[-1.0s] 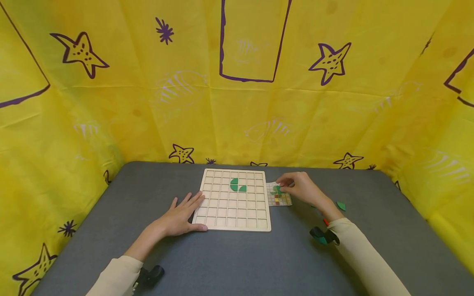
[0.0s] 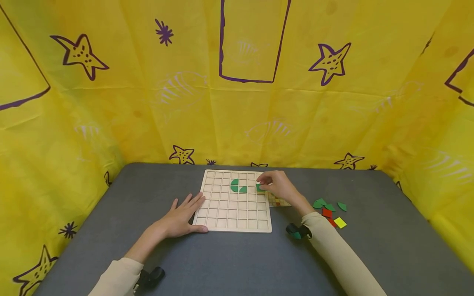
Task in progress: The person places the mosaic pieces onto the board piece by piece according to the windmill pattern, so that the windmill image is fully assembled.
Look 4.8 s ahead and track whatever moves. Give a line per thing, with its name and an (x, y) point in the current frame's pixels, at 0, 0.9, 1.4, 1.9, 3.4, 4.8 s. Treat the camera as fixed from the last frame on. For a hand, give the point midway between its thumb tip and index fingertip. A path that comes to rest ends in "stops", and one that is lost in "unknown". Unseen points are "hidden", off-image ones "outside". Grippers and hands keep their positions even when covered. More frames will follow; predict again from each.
right hand: (256, 186) (247, 187) (248, 188) (249, 190) (305, 201) (310, 201)

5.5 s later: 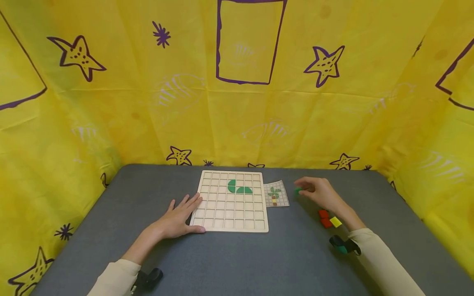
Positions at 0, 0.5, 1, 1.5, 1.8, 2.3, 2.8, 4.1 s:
green quarter-circle tile: (298, 192) (291, 187) (280, 186) (267, 188) (256, 189) (245, 194) (240, 196) (239, 197)
right hand: (296, 190) (289, 183) (277, 183) (263, 186) (253, 185) (240, 190) (235, 192) (236, 198)

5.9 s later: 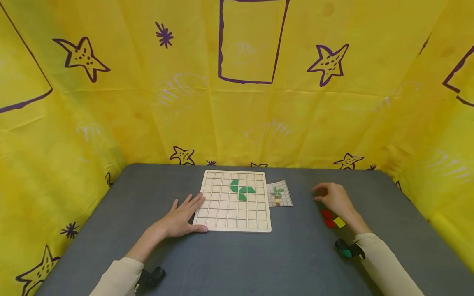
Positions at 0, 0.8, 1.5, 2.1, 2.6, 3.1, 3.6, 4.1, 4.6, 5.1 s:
green quarter-circle tile: hidden (322, 200) (317, 195) (305, 190) (295, 187) (286, 187) (272, 188) (260, 191) (243, 193) (236, 196)
right hand: (313, 195) (318, 201) (316, 192) (305, 186) (295, 183) (285, 184) (270, 185) (256, 187) (240, 191) (232, 194)

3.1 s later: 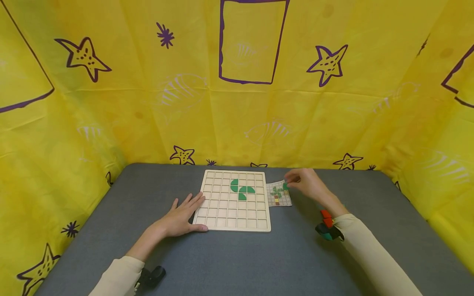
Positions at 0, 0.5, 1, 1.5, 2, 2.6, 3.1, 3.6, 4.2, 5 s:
green quarter-circle tile: (285, 187) (272, 188) (259, 191) (243, 192) (236, 196) (240, 198) (241, 204) stops
right hand: (284, 184) (270, 185) (256, 187) (240, 190) (232, 193) (236, 194) (236, 200) (237, 202) (238, 204) (255, 195)

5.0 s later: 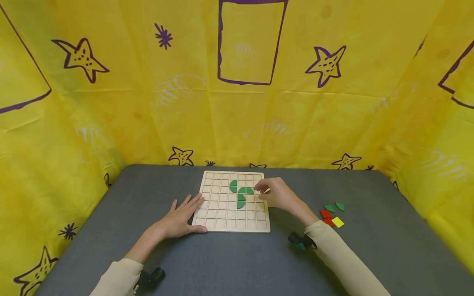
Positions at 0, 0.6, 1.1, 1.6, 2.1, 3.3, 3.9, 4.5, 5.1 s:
green quarter-circle tile: (339, 206) (339, 206) (339, 206) (339, 205) (339, 205) (331, 201) (319, 194) (303, 188) (285, 186)
right hand: (254, 195) (282, 193) (305, 198) (327, 200) (339, 206) (331, 200) (319, 191) (302, 185) (284, 184)

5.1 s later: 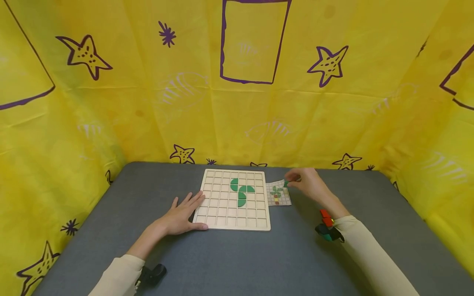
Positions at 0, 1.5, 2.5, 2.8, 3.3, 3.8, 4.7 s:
green quarter-circle tile: (286, 185) (246, 194) (235, 195) stops
right hand: (284, 183) (244, 192) (230, 193) (227, 192) (226, 193) (226, 193) (250, 188)

